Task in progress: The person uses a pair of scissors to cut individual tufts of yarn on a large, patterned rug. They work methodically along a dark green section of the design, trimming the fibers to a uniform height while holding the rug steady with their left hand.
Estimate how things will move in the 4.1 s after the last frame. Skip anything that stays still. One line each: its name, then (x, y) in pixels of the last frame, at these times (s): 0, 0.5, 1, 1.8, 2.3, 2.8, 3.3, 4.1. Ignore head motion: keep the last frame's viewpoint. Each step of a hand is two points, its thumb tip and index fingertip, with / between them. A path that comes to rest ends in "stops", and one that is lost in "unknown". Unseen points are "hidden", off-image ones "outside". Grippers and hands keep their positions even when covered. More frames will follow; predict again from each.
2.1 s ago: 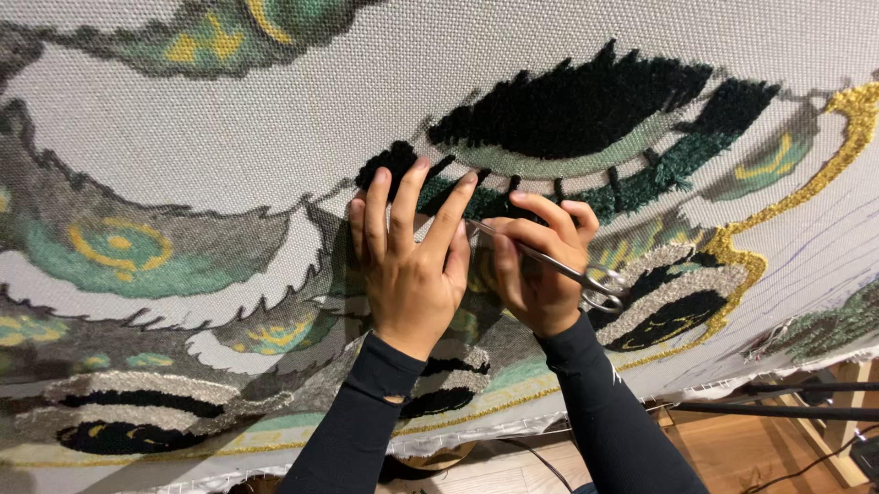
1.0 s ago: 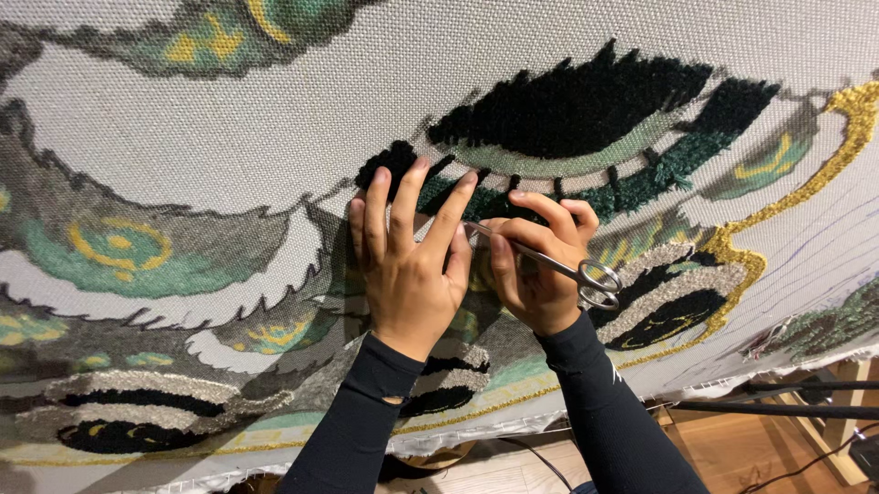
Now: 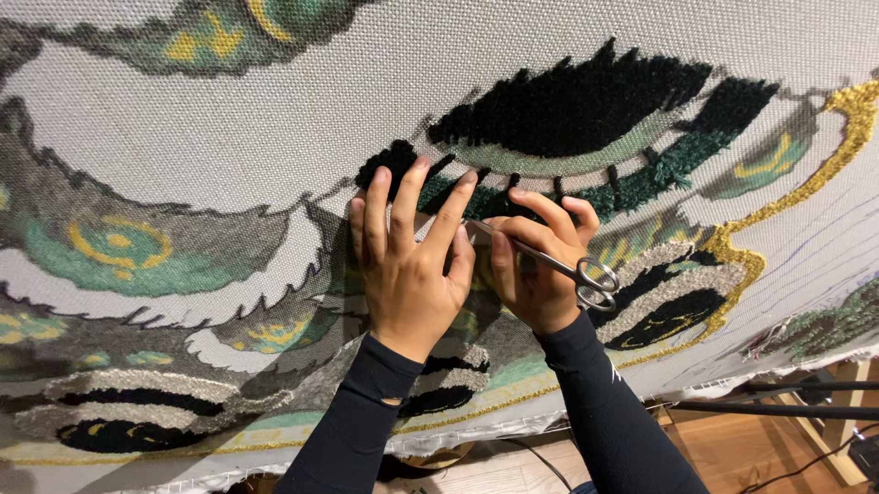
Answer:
silver metal scissors: (547, 259) (550, 264) (551, 263) (546, 260) (632, 273) (626, 270) (622, 276) (572, 283)
left hand: (461, 227)/(471, 182) (463, 228)/(471, 180) (463, 229)/(471, 181) (461, 233)/(460, 183) (468, 256)/(450, 208) (482, 302)/(446, 248) (472, 283)/(449, 216) (471, 301)/(486, 245)
right hand: (497, 230)/(501, 225) (504, 234)/(506, 230) (505, 232)/(505, 225) (498, 226)/(501, 223) (594, 250)/(594, 229) (584, 257)/(591, 236) (570, 267)/(578, 247) (523, 252)/(527, 242)

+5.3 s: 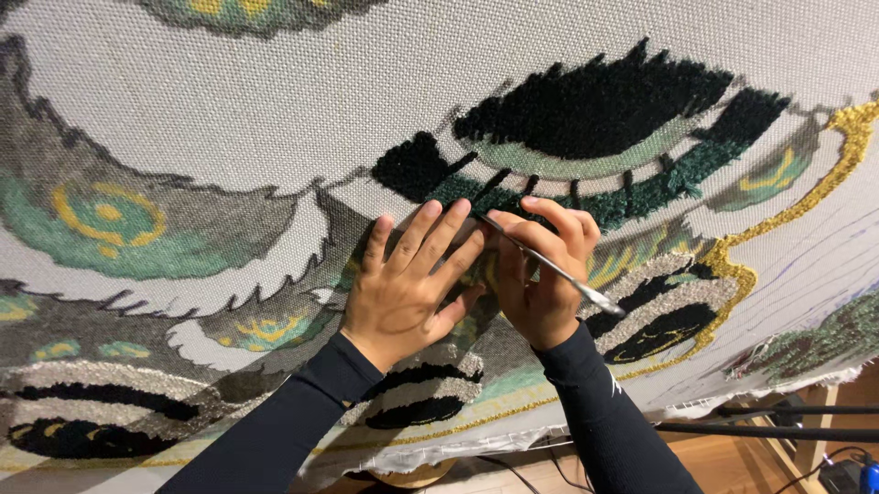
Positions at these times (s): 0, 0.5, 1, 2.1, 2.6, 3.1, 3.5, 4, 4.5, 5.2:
left hand: (471, 295)/(483, 232) (464, 272)/(456, 209) (465, 273)/(456, 206) (463, 269)/(461, 201) (467, 268)/(462, 199) (466, 270)/(463, 198) (463, 270)/(462, 198) (470, 267)/(462, 198) (475, 282)/(469, 207) (472, 281)/(472, 217)
right hand: (508, 232)/(510, 227) (508, 238)/(510, 221) (510, 237)/(515, 225) (506, 236)/(516, 227) (515, 233)/(522, 228) (504, 225)/(507, 219) (502, 225)/(510, 218) (531, 238)/(534, 236) (509, 223)/(514, 218) (513, 235)/(525, 223)

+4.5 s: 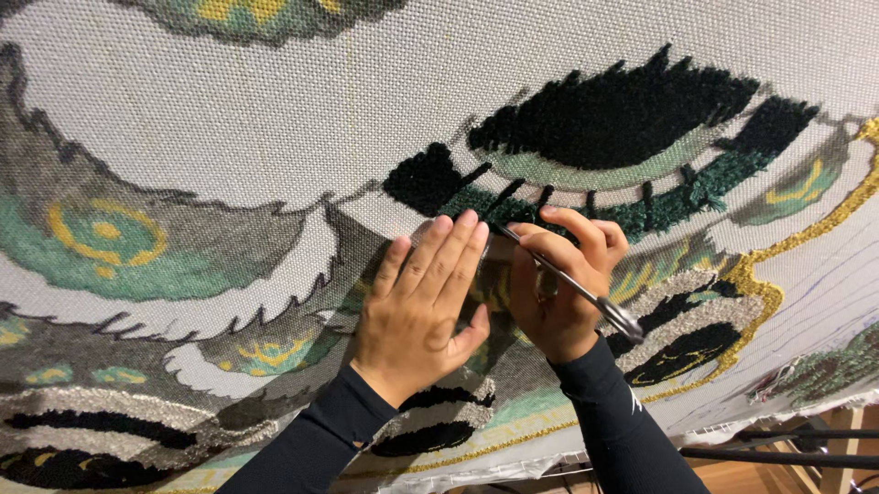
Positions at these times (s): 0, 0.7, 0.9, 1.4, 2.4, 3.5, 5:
silver metal scissors: (567, 279) (584, 281) (576, 273) (592, 281) (573, 277) (574, 275) (566, 270)
right hand: (523, 243)/(529, 238) (527, 256)/(541, 244) (525, 247)/(532, 234) (537, 249)/(547, 243) (522, 241)/(529, 237) (522, 240)/(527, 235) (518, 237)/(521, 232)

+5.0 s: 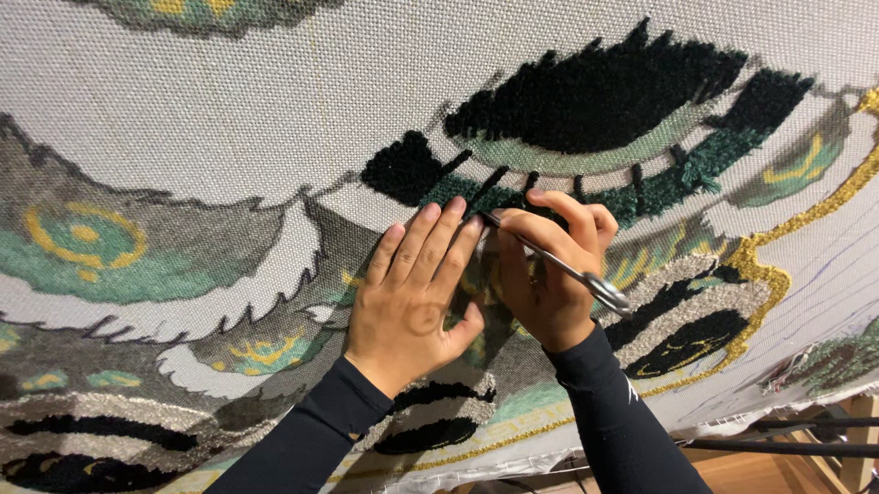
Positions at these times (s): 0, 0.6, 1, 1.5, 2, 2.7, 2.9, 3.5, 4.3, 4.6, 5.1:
silver metal scissors: (556, 261) (555, 263) (570, 268) (586, 269) (584, 269) (583, 270) (577, 267) (574, 266) (593, 278) (590, 273) (580, 267)
left hand: (475, 299)/(474, 220) (476, 303)/(477, 222) (475, 303)/(475, 221) (477, 301)/(483, 228) (480, 301)/(488, 229) (481, 300)/(484, 228) (481, 303)/(485, 229) (479, 305)/(484, 228) (506, 308)/(506, 237) (509, 313)/(505, 238) (507, 315)/(508, 234)
right hand: (507, 229)/(509, 224) (507, 225)/(509, 222) (516, 232)/(520, 227) (528, 236)/(534, 229) (524, 237)/(532, 229) (524, 238)/(533, 231) (517, 233)/(522, 225) (518, 234)/(522, 226) (539, 242)/(548, 237) (533, 234)/(540, 230) (523, 231)/(523, 222)

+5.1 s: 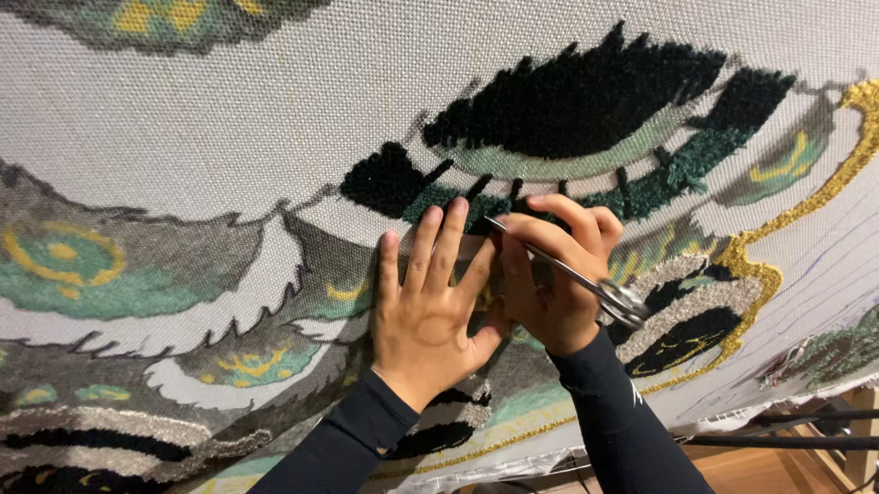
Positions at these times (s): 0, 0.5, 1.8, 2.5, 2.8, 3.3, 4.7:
left hand: (498, 319)/(497, 238) (511, 302)/(499, 232) (499, 299)/(495, 240) (493, 313)/(493, 242) (506, 305)/(487, 243) (491, 315)/(493, 239) (494, 315)/(486, 251)

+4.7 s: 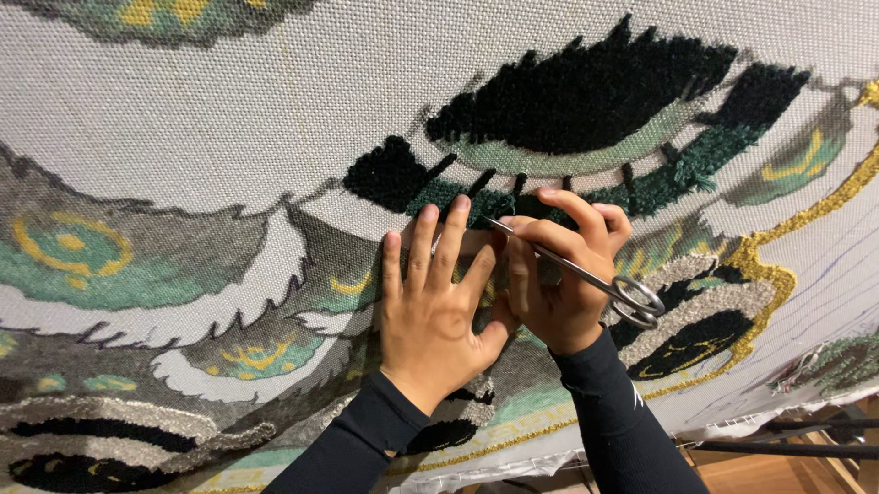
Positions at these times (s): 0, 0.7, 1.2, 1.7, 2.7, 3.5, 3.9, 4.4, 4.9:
silver metal scissors: (574, 269) (565, 266) (579, 276) (570, 273) (580, 273) (557, 274) (579, 273) (553, 270) (580, 275)
left hand: (498, 315)/(491, 251) (509, 310)/(491, 247) (501, 317)/(499, 243) (494, 311)/(491, 243) (481, 306)/(485, 236) (478, 306)/(477, 233) (477, 305)/(480, 236) (476, 305)/(480, 232) (471, 307)/(479, 241)
right hand: (520, 233)/(523, 224) (510, 229)/(512, 224) (519, 239)/(524, 235) (513, 237)/(511, 234) (520, 239)/(524, 230) (498, 233)/(503, 227) (517, 242)/(520, 234) (495, 231)/(502, 224) (519, 241)/(524, 233)

